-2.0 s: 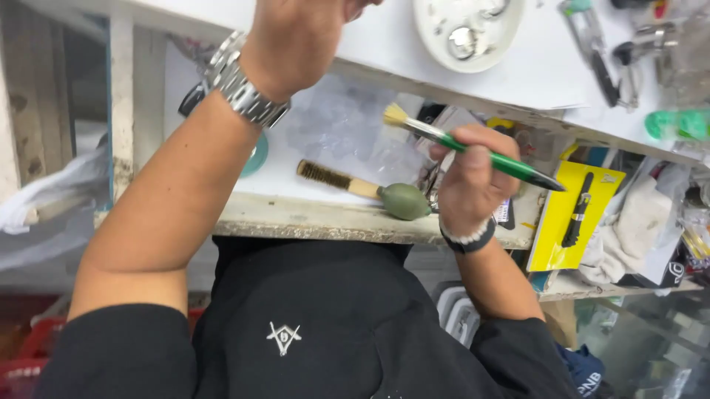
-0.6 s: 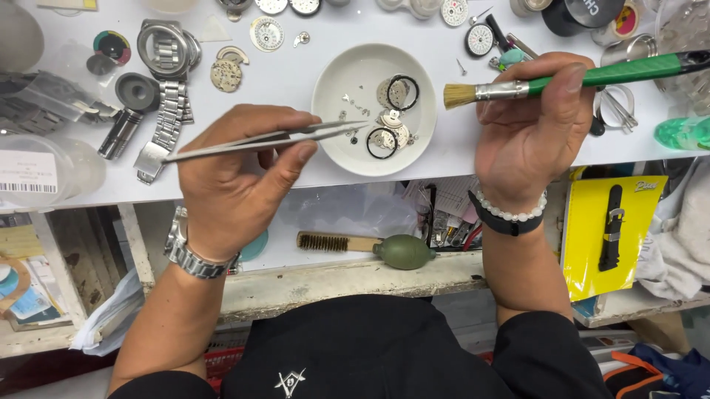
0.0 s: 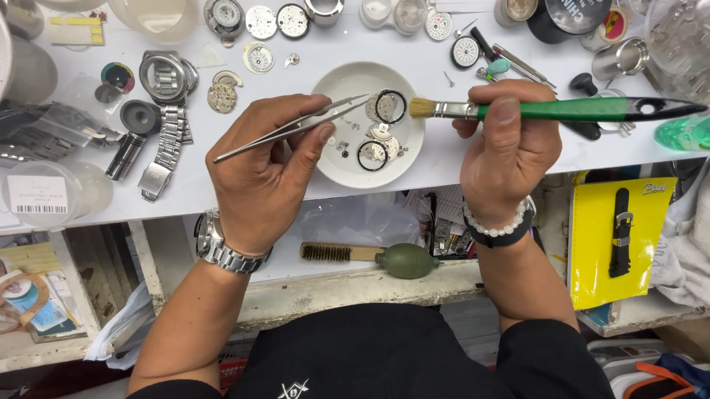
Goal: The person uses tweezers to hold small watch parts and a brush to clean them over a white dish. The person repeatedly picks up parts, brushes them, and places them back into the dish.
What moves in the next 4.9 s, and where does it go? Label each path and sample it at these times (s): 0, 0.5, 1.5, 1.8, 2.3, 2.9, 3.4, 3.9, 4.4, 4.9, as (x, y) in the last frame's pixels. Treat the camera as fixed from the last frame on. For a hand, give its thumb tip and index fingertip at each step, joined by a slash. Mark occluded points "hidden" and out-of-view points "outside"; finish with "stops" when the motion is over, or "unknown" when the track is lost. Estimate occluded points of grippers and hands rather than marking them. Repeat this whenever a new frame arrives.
green-handled brush: (558, 109) (556, 109) (474, 158) (470, 127) (417, 81) (506, 100) (493, 76) (463, 97) (507, 91) (503, 98)
metal tweezers: (292, 127) (299, 120) (250, 157) (269, 204) (284, 202) (285, 219) (322, 221) (294, 212) (287, 230) (300, 231)
round silver watch movement plate: (379, 107) (379, 107) (331, 120) (333, 120) (338, 114) (339, 122) (380, 132) (358, 119) (354, 131) (361, 138)
black plastic ring: (372, 155) (372, 155) (372, 155) (372, 155) (372, 155) (372, 155) (354, 146) (345, 163) stops
left hand: (326, 125)/(319, 105) (331, 119)/(323, 99) (288, 149)/(276, 129) (293, 185)/(299, 171) (290, 173)/(304, 169) (293, 195)/(303, 193) (333, 196)/(343, 194) (297, 191)/(312, 188) (302, 209)/(302, 201) (311, 211)/(316, 203)
right hand: (511, 104)/(483, 99) (511, 102)/(484, 100) (418, 151)/(414, 139) (403, 120)/(398, 102) (364, 89)/(362, 93) (438, 101)/(439, 109) (425, 91)/(422, 91) (404, 117)/(405, 116) (437, 97)/(431, 95) (456, 99)/(436, 97)

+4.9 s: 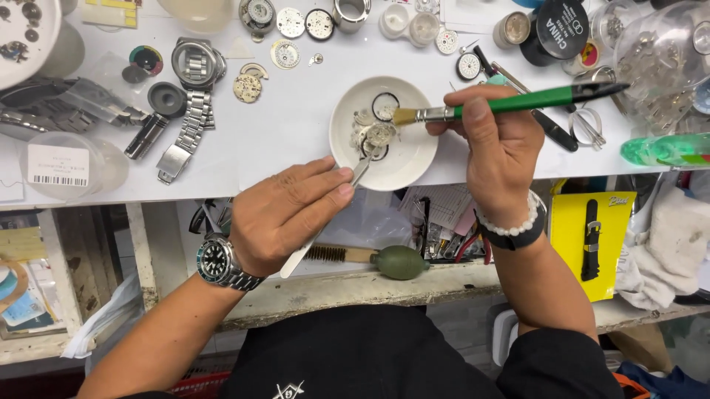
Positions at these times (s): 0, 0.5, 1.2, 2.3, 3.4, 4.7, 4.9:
green-handled brush: (513, 103) (519, 126) (488, 110) (481, 92) (486, 98) (471, 98) (468, 100)
metal tweezers: (328, 214) (344, 216) (352, 211) (353, 208) stops
round silver watch movement plate: (379, 135) (399, 139) (406, 144) (409, 141) stops
left hand: (337, 196)/(346, 188) (355, 198)/(362, 196) (363, 191)/(373, 189) (361, 189)/(373, 186) stops
right hand: (474, 101)/(452, 101) (461, 132)/(453, 130) (440, 120)/(439, 124) (435, 108)/(433, 112) (442, 110)/(437, 113) (429, 121)/(422, 124) (424, 122)/(419, 124)

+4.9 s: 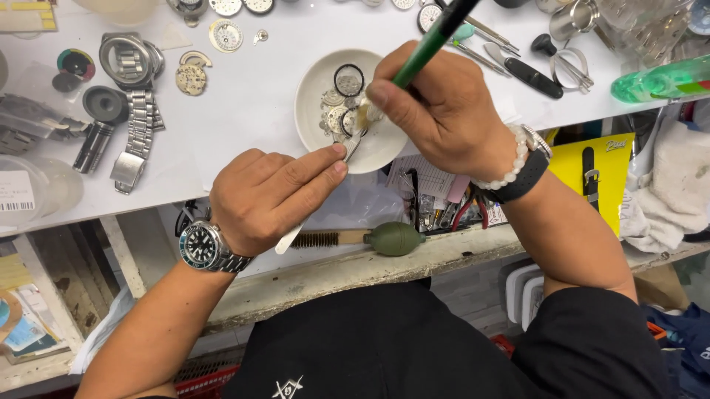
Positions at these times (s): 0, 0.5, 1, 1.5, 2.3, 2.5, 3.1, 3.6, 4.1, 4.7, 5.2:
green-handled brush: (422, 55) (431, 53) (435, 43) (427, 50) (423, 51) (426, 55) (486, 29) (468, 48) (438, 47) (428, 48) (424, 55)
metal tweezers: (322, 188) (325, 188) (324, 186) (324, 188) (322, 188) (323, 188) (305, 173) (315, 183) (330, 193) (336, 195) (334, 197)
left hand: (325, 167)/(339, 163) (328, 167)/(340, 162) (329, 169)/(340, 162) (326, 170)/(339, 163) (324, 168)/(340, 162) (325, 168)/(339, 161) (332, 169)/(330, 148) (337, 172)/(339, 162) (332, 167)/(344, 162) (344, 175)/(347, 177) (345, 179)/(345, 179)
right hand: (375, 87)/(375, 91) (390, 77)/(389, 83) (399, 57)/(406, 61) (379, 78)/(376, 88) (381, 68)/(383, 72) (389, 74)/(391, 79) (451, 36)/(437, 49) (416, 62)/(412, 67) (397, 70)/(397, 65) (387, 75)/(386, 81) (382, 87)/(381, 89)

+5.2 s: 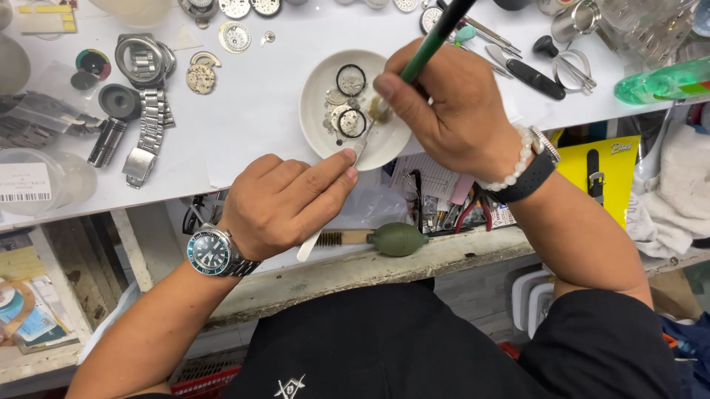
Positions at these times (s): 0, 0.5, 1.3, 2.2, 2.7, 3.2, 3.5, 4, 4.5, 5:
green-handled brush: (424, 53) (431, 57) (446, 45) (433, 50) (480, 31) (503, 33) (491, 35) (424, 59) (422, 55) (443, 58)
right hand: (382, 83)/(382, 86) (395, 78)/(395, 86) (396, 67)/(402, 74) (391, 69)/(397, 76) (435, 42)/(423, 52) (439, 57)/(434, 64) (427, 60)/(421, 67) (379, 88)/(380, 95) (377, 89)/(379, 95) (395, 82)/(399, 87)

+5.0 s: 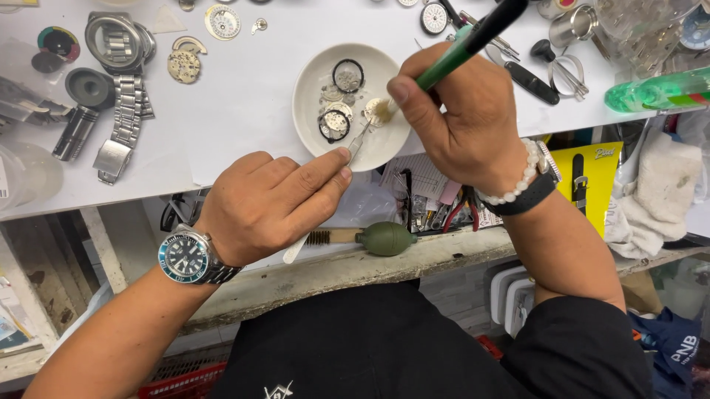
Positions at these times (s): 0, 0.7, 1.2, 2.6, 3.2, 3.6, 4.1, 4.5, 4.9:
green-handled brush: (449, 59) (462, 50) (467, 110) (538, 84) (519, 79) (518, 81) (512, 89) (474, 135) (513, 128)
metal tweezers: (328, 193) (328, 195) (267, 73) (274, 74) outside outside (258, 156) (241, 147) (251, 149)
round silver watch movement plate: (377, 112) (379, 114) (372, 104) (375, 101) (291, 20) (298, 26) stops
left hand: (342, 175)/(336, 179) (340, 180)/(344, 170) (307, 78)/(290, 73) (315, 78)/(298, 76) outside outside/(201, 5) (292, 147)/(285, 126) (279, 143)/(260, 126) (291, 140)/(279, 127)
right hand: (399, 82)/(401, 87) (410, 71)/(404, 79) (415, 108)/(407, 108) (491, 80)/(463, 82) (486, 76)/(457, 82) (485, 76)/(456, 82) (473, 80)/(448, 77) (423, 126)/(406, 112) (465, 117)/(440, 104)

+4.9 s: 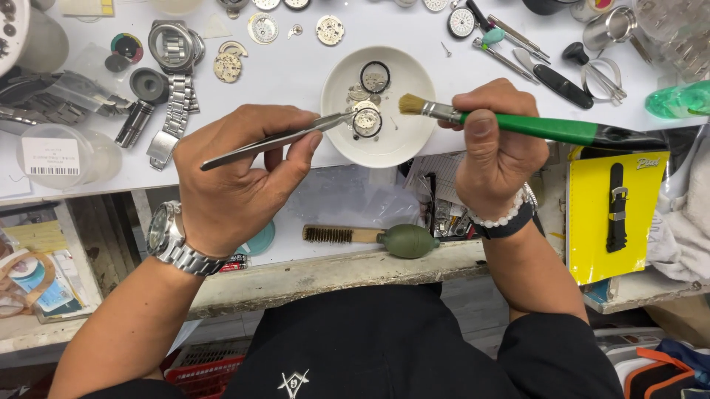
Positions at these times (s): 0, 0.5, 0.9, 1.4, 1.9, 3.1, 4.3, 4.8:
green-handled brush: (532, 126) (531, 116) (451, 96) (457, 92) (527, 61) (458, 54) (439, 57) (447, 60)
metal tweezers: (280, 139) (292, 147) (319, 196) (317, 195) (320, 194) (341, 186) stops
round silver watch movement plate: (365, 115) (365, 115) (366, 116) (370, 115) (377, 109) (395, 110) stops
black plastic ring: (367, 122) (384, 87) stops
left hand: (316, 132)/(306, 119) (330, 147)/(324, 121) (329, 181)/(336, 173) (324, 178)/(336, 172) (327, 181)/(337, 179) (347, 176)/(350, 178) stops
right hand: (484, 114)/(461, 103) (476, 109)/(459, 98) (401, 101)/(393, 94) (409, 99)/(401, 91) (455, 70)/(447, 73) (414, 67)/(424, 72) (392, 85)/(398, 87) (399, 91)/(405, 92)

